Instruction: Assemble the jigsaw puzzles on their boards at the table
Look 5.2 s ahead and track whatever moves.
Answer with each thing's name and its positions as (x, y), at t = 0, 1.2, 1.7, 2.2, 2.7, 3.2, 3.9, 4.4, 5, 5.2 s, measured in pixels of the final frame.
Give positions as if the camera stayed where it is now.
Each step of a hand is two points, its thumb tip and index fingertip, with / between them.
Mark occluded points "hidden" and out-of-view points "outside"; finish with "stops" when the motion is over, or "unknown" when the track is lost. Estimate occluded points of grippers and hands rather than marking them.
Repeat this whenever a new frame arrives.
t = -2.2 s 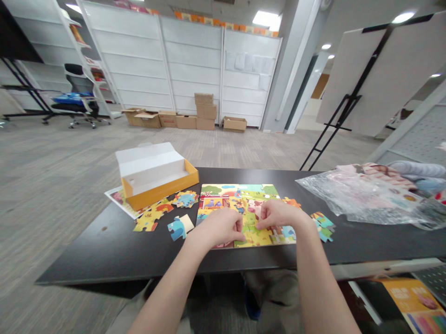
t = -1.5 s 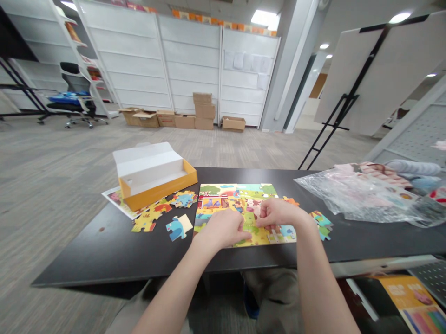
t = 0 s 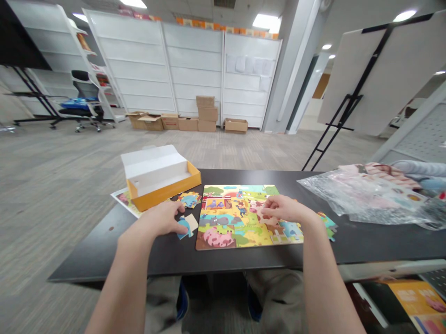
blue and cream puzzle piece: (187, 225) (232, 197) (246, 184) (245, 189) stops
orange and red puzzle piece: (295, 205) (295, 205) (295, 205) (295, 205) (295, 205) (295, 205) (295, 204) (294, 206) (297, 203) (297, 195)
left hand: (183, 230)/(182, 216) (231, 196)/(220, 194) (223, 196)/(222, 194) (211, 201)/(209, 198) (214, 201)/(213, 194) (213, 202)/(211, 194) (219, 200)/(217, 196) (226, 201)/(223, 196) (222, 200)/(220, 196) (218, 197)/(216, 196)
right hand: (261, 214)/(267, 214) (244, 199)/(249, 200) (250, 186)/(253, 184) (250, 190)/(246, 186) (248, 192)/(243, 188) (248, 195)/(243, 193) (294, 204)/(297, 202) (293, 215)/(297, 207) (299, 206)/(302, 207) (298, 197)/(300, 198)

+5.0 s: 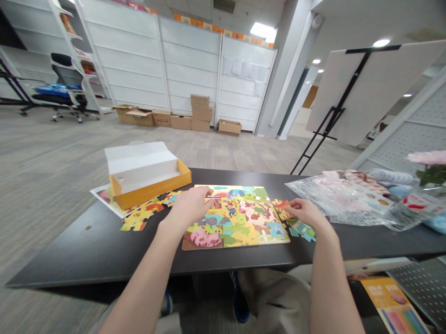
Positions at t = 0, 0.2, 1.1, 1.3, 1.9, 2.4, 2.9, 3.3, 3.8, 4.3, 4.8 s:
orange and red puzzle piece: (284, 205) (284, 197) (255, 195) (252, 198) (253, 210) (251, 213) (267, 232) stops
left hand: (212, 200)/(210, 196) (208, 197)/(206, 196) (203, 196)/(202, 197) (205, 199)/(205, 199) (211, 204)/(212, 204) (241, 226)/(246, 207) (255, 245)/(259, 226) (265, 248)/(264, 225) (264, 245)/(259, 232) stops
right hand: (285, 208)/(288, 209) (285, 199)/(287, 200) (258, 195)/(258, 191) (255, 198)/(256, 194) (254, 209)/(254, 204) (251, 209)/(252, 206) (269, 230)/(273, 225) (267, 229)/(270, 225) (278, 231)/(281, 227) (280, 237)/(276, 218) (281, 235)/(279, 219)

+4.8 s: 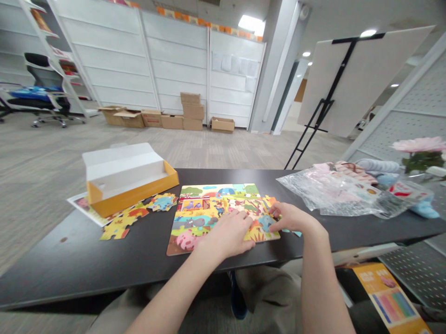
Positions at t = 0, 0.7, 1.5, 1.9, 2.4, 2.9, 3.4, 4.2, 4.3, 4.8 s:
light blue and yellow puzzle piece: (266, 223) (273, 215) (235, 207) (226, 206) (221, 202) (223, 200) (237, 202) (229, 198) (230, 199) (236, 199)
left hand: (254, 244)/(249, 229) (254, 244)/(249, 229) (232, 202)/(231, 204) (221, 205)/(222, 201) (214, 217)/(217, 204) (215, 213)/(220, 201) (204, 208)/(211, 200) (209, 214)/(210, 212) stops
right hand: (272, 231)/(270, 216) (277, 219)/(280, 215) unknown

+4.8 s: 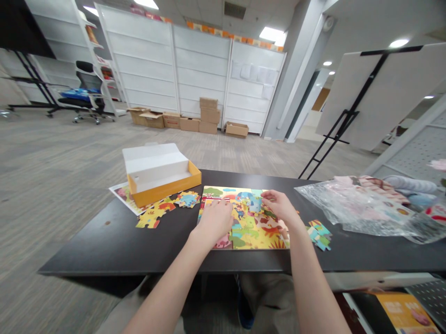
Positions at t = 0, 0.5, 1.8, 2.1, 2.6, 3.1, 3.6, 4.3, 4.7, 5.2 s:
light blue and yellow puzzle piece: (255, 203) (254, 203) (253, 197) (269, 193) (266, 196) (256, 201) (254, 209) stops
right hand: (262, 200)/(261, 198) (260, 201)/(260, 198) (258, 202)/(255, 191) (272, 196)/(272, 191) (272, 192)/(271, 188) (262, 198)/(261, 195) (264, 205)/(263, 198) (282, 219)/(279, 209) (286, 219)/(285, 209) (287, 218)/(286, 208)

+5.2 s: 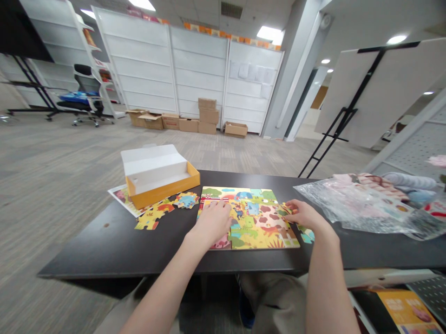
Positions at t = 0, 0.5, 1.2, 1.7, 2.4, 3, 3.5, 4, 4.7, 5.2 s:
light blue and yellow puzzle piece: (253, 209) (253, 209) (254, 209) (258, 206) (268, 207) (258, 200) (258, 196) hidden hidden (268, 208)
blue puzzle piece with orange tabs: (187, 199) (189, 198) (190, 198) (191, 198) (211, 188) (235, 194) (237, 200) (241, 203) (244, 204) (247, 203)
left hand: (231, 217)/(229, 214) (187, 200)/(184, 193) (188, 203)/(189, 192) (189, 198)/(191, 187) (210, 191)/(203, 183) (232, 196)/(228, 196) (230, 209)/(235, 203) (238, 214)/(235, 208) (247, 218)/(243, 207) (247, 217)/(243, 206)
right hand: (286, 217)/(285, 207) (290, 215)/(286, 207) (254, 215)/(253, 206) (261, 211)/(258, 201) (273, 205)/(266, 202) (261, 198)/(258, 196) (258, 196)/(260, 191) (251, 202)/(250, 198) (254, 208)/(252, 204) (271, 216)/(271, 207)

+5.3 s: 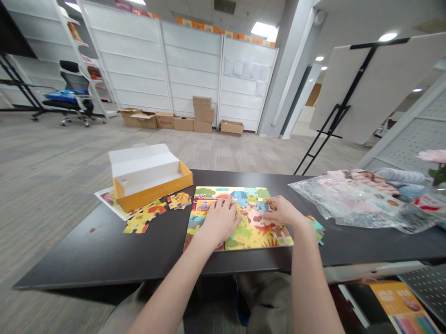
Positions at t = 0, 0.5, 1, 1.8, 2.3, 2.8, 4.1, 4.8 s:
light blue and yellow puzzle piece: (263, 206) (264, 205) (257, 199) (255, 200) (251, 201) (250, 201) (249, 201) hidden
yellow and orange patterned puzzle piece: (173, 201) (173, 201) (173, 201) (173, 201) (173, 201) (173, 201) (181, 198) (223, 209)
left hand: (240, 216)/(237, 205) (240, 216)/(236, 205) (240, 216)/(236, 204) (241, 216)/(236, 205) (241, 216)/(236, 206) (241, 216)/(236, 206) (184, 203)/(178, 197) (226, 220)/(237, 195)
right hand: (265, 215)/(264, 204) (264, 214)/(268, 202) (261, 197)/(262, 193) (251, 203)/(250, 199) (250, 205)/(246, 203) (250, 202)/(247, 203) (259, 205)/(254, 205) (241, 199)/(238, 202)

